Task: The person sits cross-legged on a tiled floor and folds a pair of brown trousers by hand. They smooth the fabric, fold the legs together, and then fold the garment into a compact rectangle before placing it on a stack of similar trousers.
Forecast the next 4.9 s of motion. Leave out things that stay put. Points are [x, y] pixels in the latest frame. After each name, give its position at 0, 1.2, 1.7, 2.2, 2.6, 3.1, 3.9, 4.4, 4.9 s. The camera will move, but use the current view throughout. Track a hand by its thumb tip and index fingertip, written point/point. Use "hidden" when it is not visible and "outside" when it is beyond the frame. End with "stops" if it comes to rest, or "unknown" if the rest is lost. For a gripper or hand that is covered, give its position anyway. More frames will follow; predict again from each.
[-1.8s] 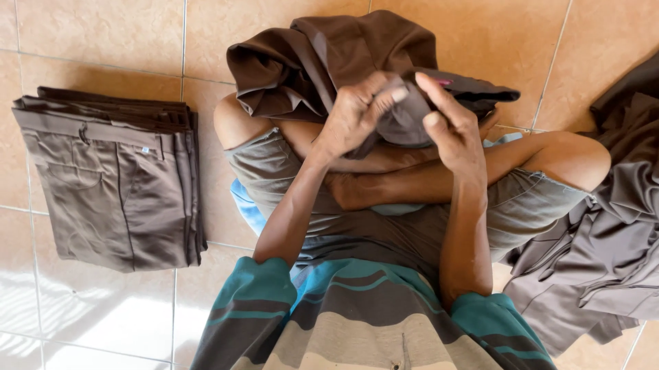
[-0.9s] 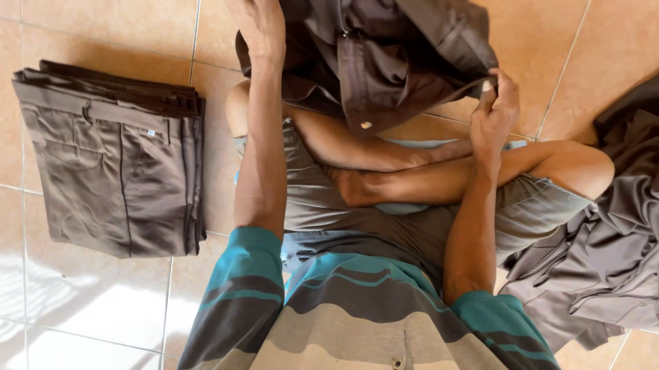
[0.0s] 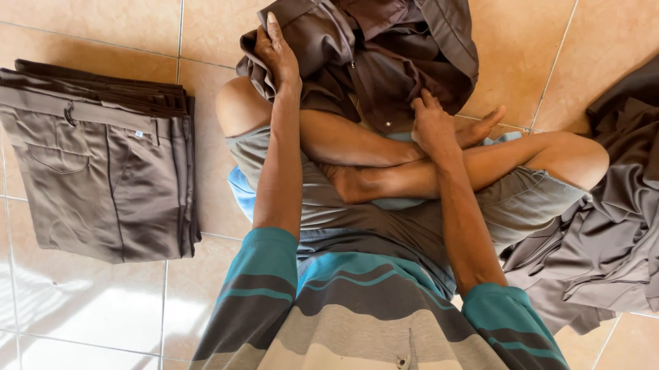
brown trousers: [371, 57] [361, 38] [358, 37] [357, 49] [386, 50] [406, 18] [415, 46] [409, 50] [407, 55]
left hand: [268, 19]/[280, 30] [422, 78]/[442, 72] [433, 105]/[445, 77] [472, 94]/[470, 76] [480, 6]/[467, 6] [294, 1]/[293, 9] [241, 24]/[230, 22] [235, 24]/[225, 21] [232, 22]/[225, 22]
right hand: [422, 118]/[416, 108] [447, 92]/[450, 76] [439, 85]/[440, 78] [301, 117]/[310, 74] [379, 96]/[375, 77] [389, 110]/[399, 79] [432, 86]/[459, 69] [412, 91]/[432, 76] [462, 94]/[454, 77]

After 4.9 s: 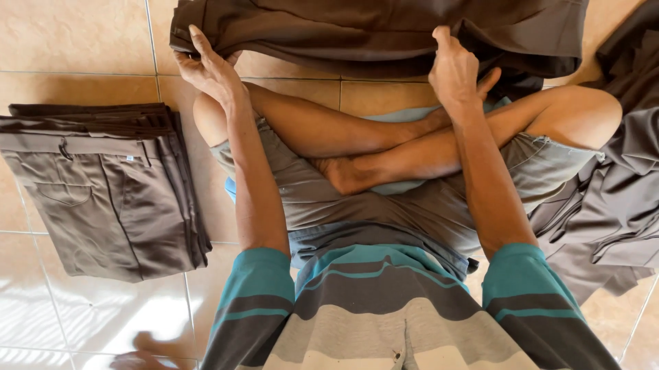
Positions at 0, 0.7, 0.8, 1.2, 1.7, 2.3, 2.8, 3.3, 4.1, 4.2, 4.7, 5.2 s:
brown trousers: [381, 31] [373, 30] [372, 26] [373, 24] [374, 13] outside [295, 11] outside [326, 4] [324, 4] [326, 4] [338, 14]
left hand: [191, 32]/[188, 32] [185, 34]/[187, 36] [184, 34]/[184, 34] [181, 34]/[179, 33] [187, 28]/[174, 37] [341, 16]/outside outside [136, 39]/[136, 23] [301, 64]/[290, 29] [302, 62]/[289, 27] [311, 63]/[300, 23] [321, 71]/[303, 26]
right hand: [450, 62]/[438, 44] [470, 39]/[455, 17] [460, 48]/[456, 26] [416, 63]/[432, 56] [459, 47]/[451, 43] [439, 44]/[431, 27] [449, 54]/[443, 43] outside/[564, 11] [471, 12]/[484, 23] [474, 5]/[483, 19] [462, 24]/[472, 39] [480, 33]/[494, 44]

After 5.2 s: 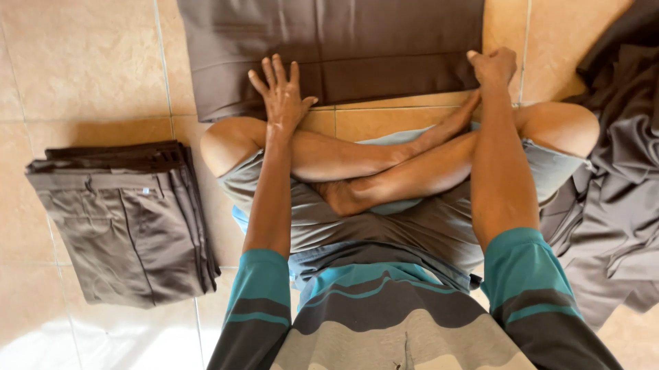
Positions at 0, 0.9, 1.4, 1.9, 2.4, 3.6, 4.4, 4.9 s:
brown trousers: [329, 49] [328, 66] [327, 48] [307, 50] [311, 46] [326, 47] [342, 42] [308, 43]
left hand: [316, 101]/[297, 62] [309, 103]/[317, 96] [322, 104]/[317, 91] [330, 110]/[328, 99] [338, 112]/[334, 101] [343, 117]/[338, 104] [348, 118]/[342, 107] [346, 118]/[342, 108]
right hand: [465, 56]/[479, 64] [464, 56]/[486, 35] [474, 45]/[497, 39] [425, 38]/[428, 32] [421, 57]/[435, 52] [441, 50]/[459, 45] [438, 46]/[438, 41] [367, 36]/[362, 30]

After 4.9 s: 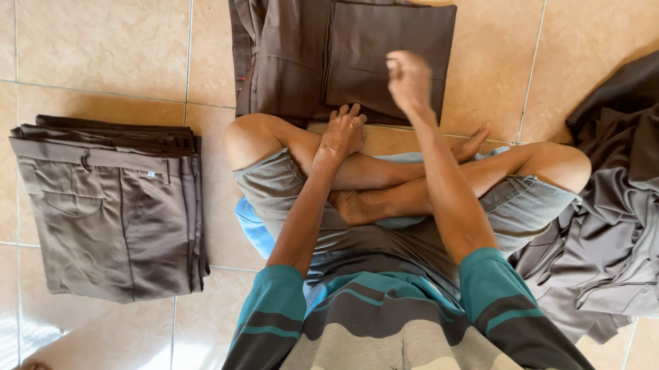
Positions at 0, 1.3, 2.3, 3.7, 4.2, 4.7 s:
brown trousers: [340, 60] [376, 70] [388, 68] [416, 70] [345, 66] [353, 56]
left hand: [363, 135]/[360, 125] [281, 81]/[274, 70] [310, 91]/[286, 78] [448, 133]/[449, 116] [423, 121]/[422, 118] [357, 96]/[345, 93]
right hand: [398, 64]/[393, 57] [406, 101]/[434, 91] [421, 101]/[428, 94] [592, 48]/[616, 58] [336, 33]/[337, 24] [421, 85]/[427, 95]

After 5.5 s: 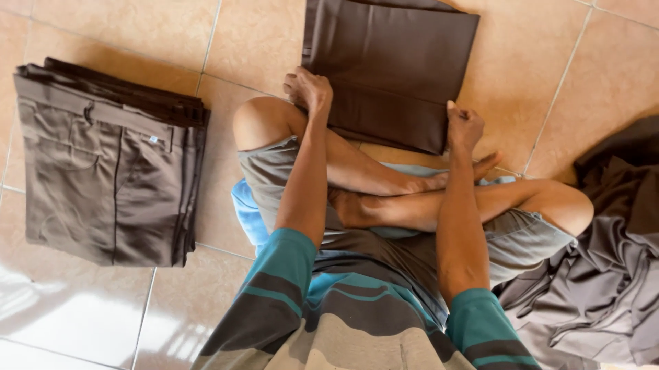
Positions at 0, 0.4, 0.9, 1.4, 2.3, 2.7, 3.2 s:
brown trousers: [386, 72] [387, 67] [446, 36] [418, 62] [433, 77] [443, 74] [424, 81]
left hand: [312, 82]/[307, 76] [330, 69]/[319, 61] [446, 42]/[466, 31] [406, 157]/[421, 128] [354, 78]/[328, 65] [365, 125]/[355, 131] [356, 134]/[349, 128]
right hand: [451, 102]/[453, 114] [443, 110]/[454, 116] [457, 58]/[452, 55] [463, 122]/[455, 127] [456, 129]/[477, 141] [487, 116]/[524, 105] [457, 131]/[469, 112]

